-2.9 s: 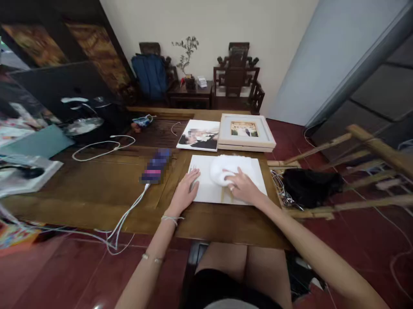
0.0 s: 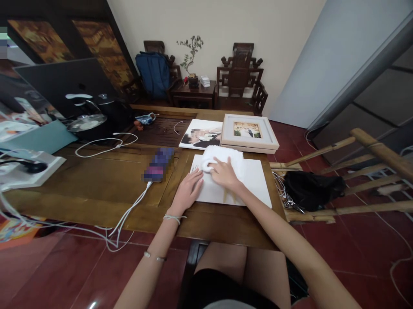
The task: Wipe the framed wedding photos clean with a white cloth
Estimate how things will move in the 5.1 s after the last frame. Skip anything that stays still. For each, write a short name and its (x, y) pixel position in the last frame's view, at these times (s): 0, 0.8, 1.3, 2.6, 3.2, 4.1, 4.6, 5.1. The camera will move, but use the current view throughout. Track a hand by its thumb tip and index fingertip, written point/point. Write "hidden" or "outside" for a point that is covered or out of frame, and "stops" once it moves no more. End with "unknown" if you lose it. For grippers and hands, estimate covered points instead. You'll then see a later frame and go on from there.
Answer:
white cloth: (223, 161) (256, 169) (257, 183) (250, 158) (258, 210) (236, 212) (233, 159) (232, 211)
right hand: (211, 169)/(205, 169) (256, 176)/(249, 180) (259, 194)/(252, 197) (250, 160)/(244, 162) (259, 230)/(250, 236) (226, 236)/(217, 233) (223, 169)/(216, 166) (222, 236)/(213, 236)

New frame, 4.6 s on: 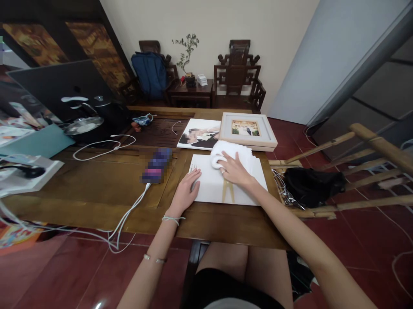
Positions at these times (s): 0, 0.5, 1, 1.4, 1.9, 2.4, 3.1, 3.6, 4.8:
white cloth: (232, 158) (232, 210) (228, 162) (219, 205) (212, 157) (248, 156) (255, 170) (257, 179) (262, 208)
left hand: (200, 182)/(204, 173) (200, 182)/(204, 173) (198, 178)/(201, 169) (182, 173)/(192, 164) (200, 181)/(204, 175) (199, 181)/(205, 175) (199, 181)/(205, 175) (199, 181)/(205, 175) (199, 181)/(203, 171)
right hand: (222, 168)/(215, 165) (222, 236)/(213, 236) (211, 173)/(207, 168) (212, 236)/(206, 237) (201, 163)/(195, 162) (243, 157)/(236, 157) (252, 176)/(246, 181) (256, 188)/(248, 190) (269, 227)/(261, 232)

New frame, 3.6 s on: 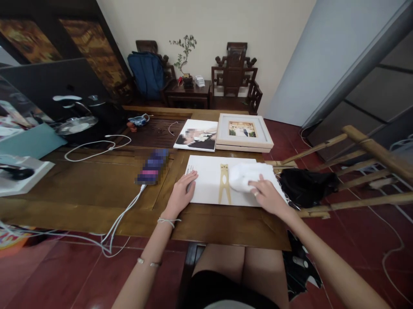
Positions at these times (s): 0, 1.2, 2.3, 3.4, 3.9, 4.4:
white cloth: (253, 179) (258, 209) (227, 175) (226, 165) (224, 192) (204, 187)
left hand: (196, 182)/(201, 176) (195, 182)/(200, 172) (195, 182)/(201, 172) (196, 182)/(200, 172) (195, 182)/(201, 172) (171, 173)/(182, 162)
right hand: (252, 189)/(244, 191) (264, 228)/(256, 232) (221, 190)/(214, 190) (211, 180)/(207, 175) (214, 214)/(204, 211) (189, 213)/(186, 209)

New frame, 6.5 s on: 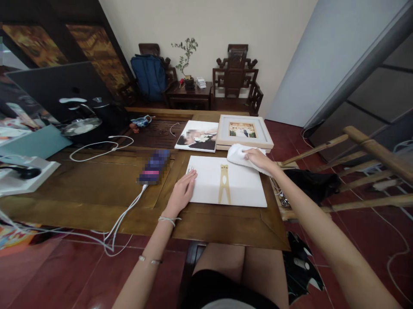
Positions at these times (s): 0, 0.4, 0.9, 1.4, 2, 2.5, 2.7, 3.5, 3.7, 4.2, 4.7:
white cloth: (247, 158) (258, 204) (244, 162) (234, 208) (226, 171) (223, 173) (225, 161) (222, 166) (208, 173) (225, 172) hidden
left hand: (195, 180)/(200, 175) (196, 180)/(200, 175) (195, 180)/(200, 175) (196, 181)/(200, 175) (196, 181)/(201, 175) (197, 182)/(200, 175) (196, 182)/(200, 174) (197, 181)/(200, 174) (182, 175)/(190, 165) (196, 180)/(201, 172) (197, 182)/(201, 174)
right hand: (246, 157)/(240, 159) (259, 220)/(249, 222) (241, 167)/(232, 169) (231, 226)/(219, 230) (216, 190)/(210, 186) (214, 189)/(205, 187) (212, 174)/(207, 171) (209, 179)/(204, 175) (197, 193)/(194, 188) (218, 186)/(210, 186) unknown

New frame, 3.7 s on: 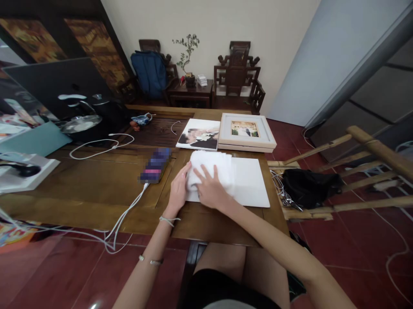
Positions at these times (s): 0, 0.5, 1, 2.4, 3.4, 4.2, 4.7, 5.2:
white cloth: (210, 173) (227, 172) hidden (252, 157) (252, 158) (245, 161) (234, 210) (232, 158)
left hand: (184, 174)/(192, 164) (198, 180)/(203, 171) stops
right hand: (199, 192)/(195, 188) (220, 186)/(212, 185) unknown

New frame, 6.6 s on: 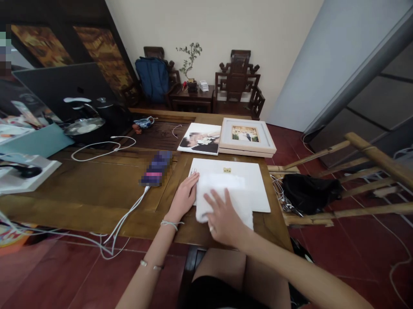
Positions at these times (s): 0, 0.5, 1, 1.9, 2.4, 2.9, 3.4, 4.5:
white cloth: (225, 198) (227, 168) (219, 201) (262, 178) (258, 194) (264, 204) (271, 218) (252, 185)
black wedding photo plaque with white back and gold stand: (228, 185) (228, 185) (228, 185) (228, 185) (225, 188) (228, 193) (230, 200) (189, 194)
left hand: (196, 184)/(203, 177) (198, 184)/(203, 175) (185, 177)/(194, 169) (197, 185)/(195, 174) (179, 180)/(175, 164) (177, 207)/(169, 169) (211, 231)/(203, 213) (179, 223)/(169, 212)
right hand: (208, 223)/(204, 218) (216, 182)/(211, 174) (215, 226)/(207, 226) (259, 191)/(250, 187) (244, 220)/(249, 221) unknown

